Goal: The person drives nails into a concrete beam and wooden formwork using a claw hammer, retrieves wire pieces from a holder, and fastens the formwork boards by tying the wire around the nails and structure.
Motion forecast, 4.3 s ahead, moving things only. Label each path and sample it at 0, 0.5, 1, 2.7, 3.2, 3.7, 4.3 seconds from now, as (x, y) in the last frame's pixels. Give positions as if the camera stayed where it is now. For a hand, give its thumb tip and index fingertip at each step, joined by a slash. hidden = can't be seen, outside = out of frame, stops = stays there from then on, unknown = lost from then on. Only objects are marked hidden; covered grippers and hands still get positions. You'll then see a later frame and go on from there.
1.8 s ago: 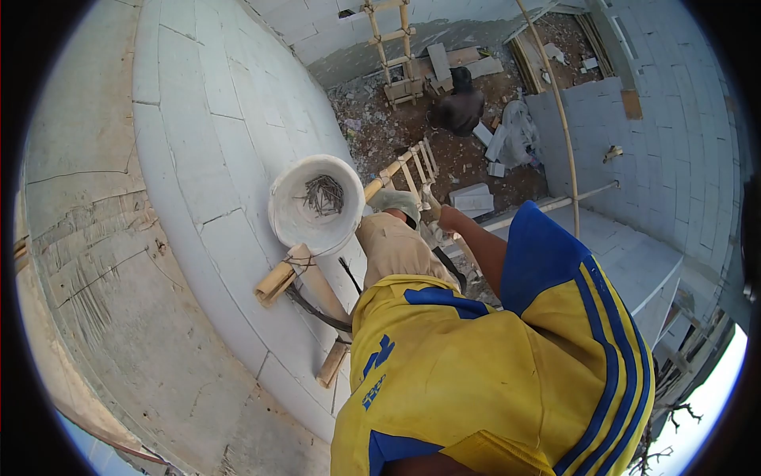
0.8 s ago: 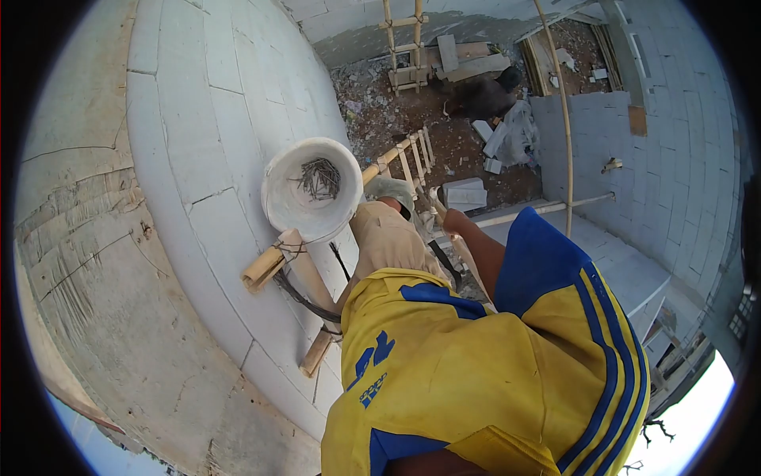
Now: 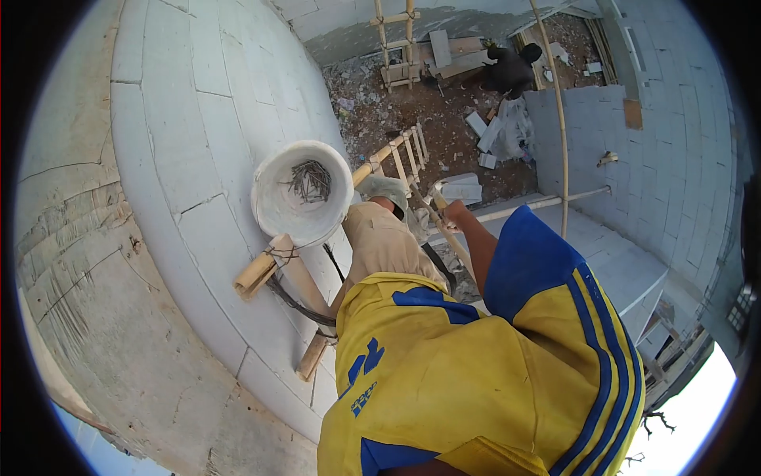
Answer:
claw hammer with wooden handle: (441, 202) (434, 206) (426, 209) hidden hidden (53, 315) (315, 195)

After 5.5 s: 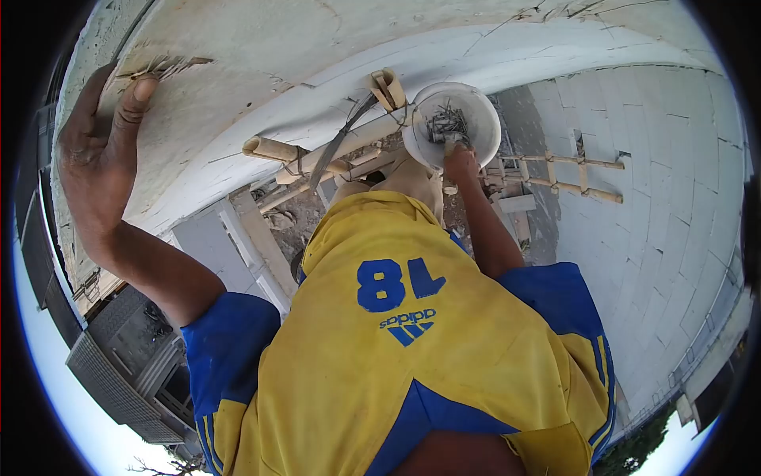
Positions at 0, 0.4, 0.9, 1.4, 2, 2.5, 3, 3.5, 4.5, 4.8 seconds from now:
claw hammer with wooden handle: (452, 149) (448, 149) (448, 149) (448, 149) (448, 149) (448, 149) (448, 149) (450, 130) (319, 177) (317, 197)
steel nail: hidden hidden hidden hidden hidden (250, 173) (206, 186) (193, 172) stops
left hand: (154, 83)/(119, 65) (133, 90)/(104, 76) (116, 100)/(96, 75) (113, 102)/(96, 84) (164, 79)/(120, 41) (261, 195)/(237, 181) (215, 182)/(205, 183) (196, 170)/(188, 170) stops
right hand: (449, 155)/(457, 147) (448, 120)/(458, 116) (438, 115)/(443, 117) (448, 116)/(447, 117) (443, 107)/(444, 100) (259, 178)/(249, 172) (454, 134)/(471, 128) (446, 148)/(452, 146) (330, 217)/(330, 186) (327, 234)/(314, 194)

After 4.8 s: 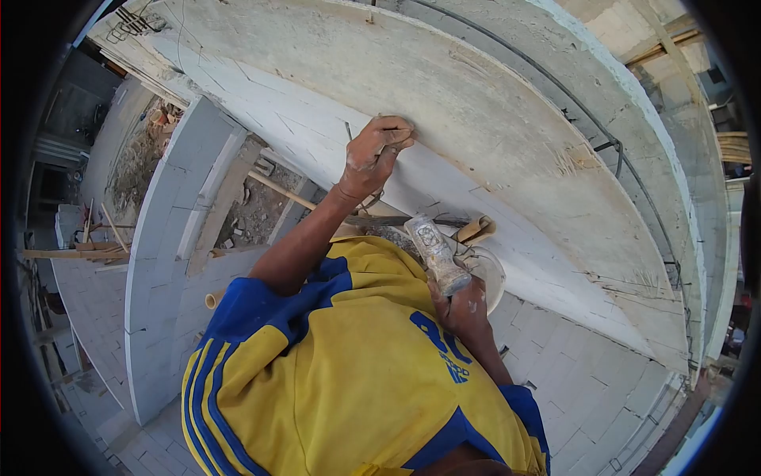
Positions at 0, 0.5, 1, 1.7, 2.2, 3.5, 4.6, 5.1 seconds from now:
claw hammer with wooden handle: (439, 262) (410, 235) (408, 251) (431, 272) (401, 202) (410, 239) (441, 247) (469, 290)
left hand: (394, 135)/(405, 130) (409, 136)/(414, 130) (402, 132)/(409, 128) (411, 134)/(414, 131) (409, 142)/(411, 135) (406, 135)/(396, 118) (396, 140)/(388, 133) (416, 223)/(415, 211)
right hand: (425, 290)/(439, 259) (413, 251)/(434, 216) (425, 275)/(435, 243) (423, 256)/(441, 228) (427, 231)/(432, 201) (439, 222)/(443, 198) (451, 259)/(454, 244) (459, 296)/(459, 295)

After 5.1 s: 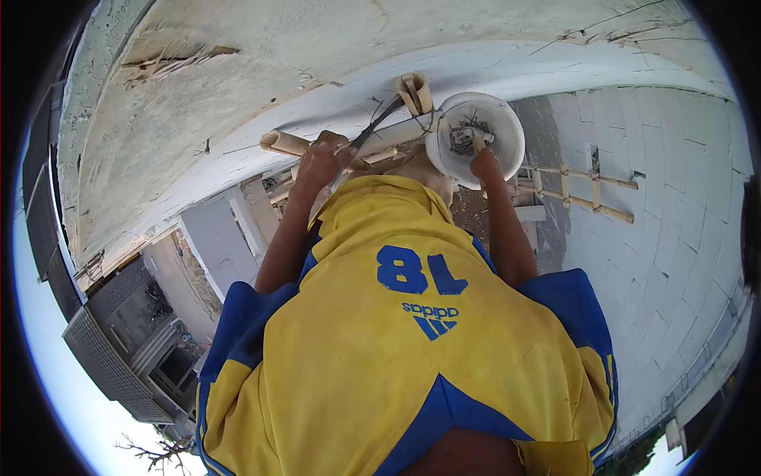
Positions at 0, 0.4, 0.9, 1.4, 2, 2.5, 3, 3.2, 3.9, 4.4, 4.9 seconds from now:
claw hammer with wooden handle: (478, 145) (466, 150) (431, 147) stops
thin piece of tie wire: hidden hidden hidden hidden hidden hidden hidden hidden hidden (231, 215) (254, 210)
left hand: (352, 148)/(343, 138) (329, 168)/(321, 163) (319, 179)/(322, 177) (323, 184)/(319, 176) (319, 187)/(319, 179) (319, 192)/(317, 181) (316, 196)/(316, 186) (313, 199)/(316, 189) (268, 274)/(266, 273) (246, 272)/(246, 269) (267, 235)/(283, 230)
right hand: (477, 157)/(479, 154) (464, 161)/(469, 151) (357, 147)/(348, 136) (362, 148)/(350, 138) (362, 149)/(350, 139) (360, 148)/(349, 138) (361, 149)/(348, 139) (360, 149)/(348, 139) (361, 147)/(346, 140) (342, 163)/(318, 153) (314, 200)/(300, 203)

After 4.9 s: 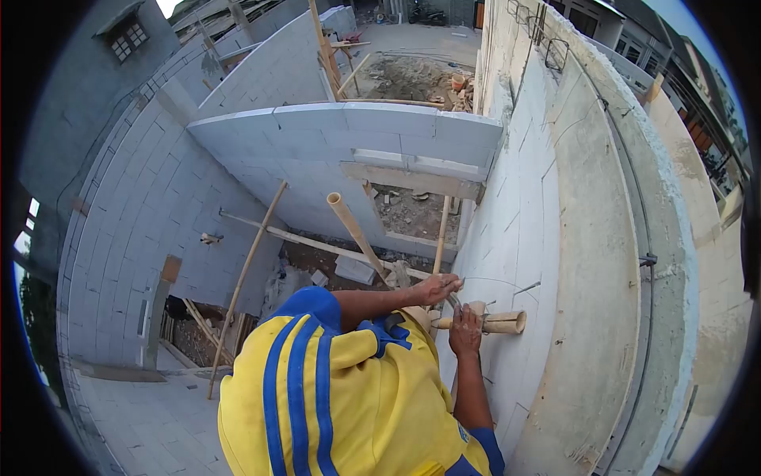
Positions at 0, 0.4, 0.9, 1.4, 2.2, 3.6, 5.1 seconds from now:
thin piece of tie wire: (485, 280) (506, 276) (570, 258) (568, 290) (560, 339) (556, 328) (568, 345)
left hand: (461, 279)/(453, 286) (486, 286)/(475, 306) (486, 273)/(475, 272) (489, 309)/(486, 296) (563, 305)/(562, 293) (556, 311)/(546, 301) (583, 339)/(597, 336)
right hand: (454, 315)/(459, 301) (454, 310)/(456, 298) (466, 311)/(478, 299) (486, 368)/(504, 352) (546, 383)/(545, 383) (551, 354)/(535, 348) (538, 351)/(529, 343)

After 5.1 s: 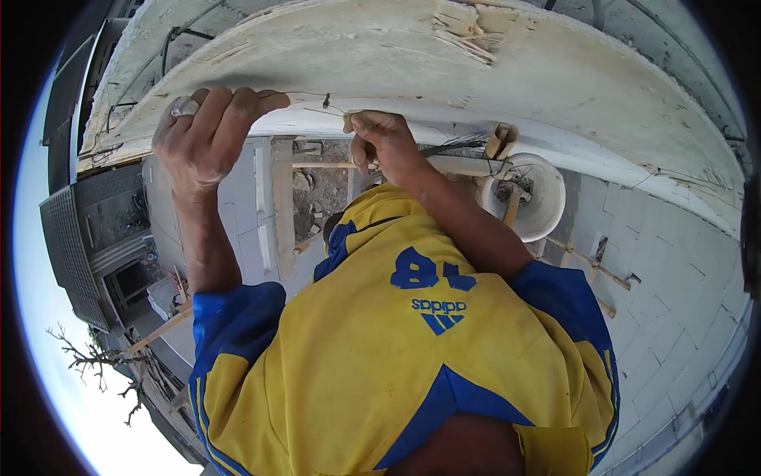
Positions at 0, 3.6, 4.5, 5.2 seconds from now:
claw hammer with wooden handle: (514, 202) (378, 148) (509, 199) (498, 199)
thin piece of tie wire: (316, 95) (255, 90) (280, 83) (295, 91)
left hand: (277, 99)/(249, 95) outside/(170, 21) unknown
right hand: (355, 117)/(346, 132) (393, 162)/(392, 143) (513, 210)/(514, 212) (531, 186)/(528, 187)

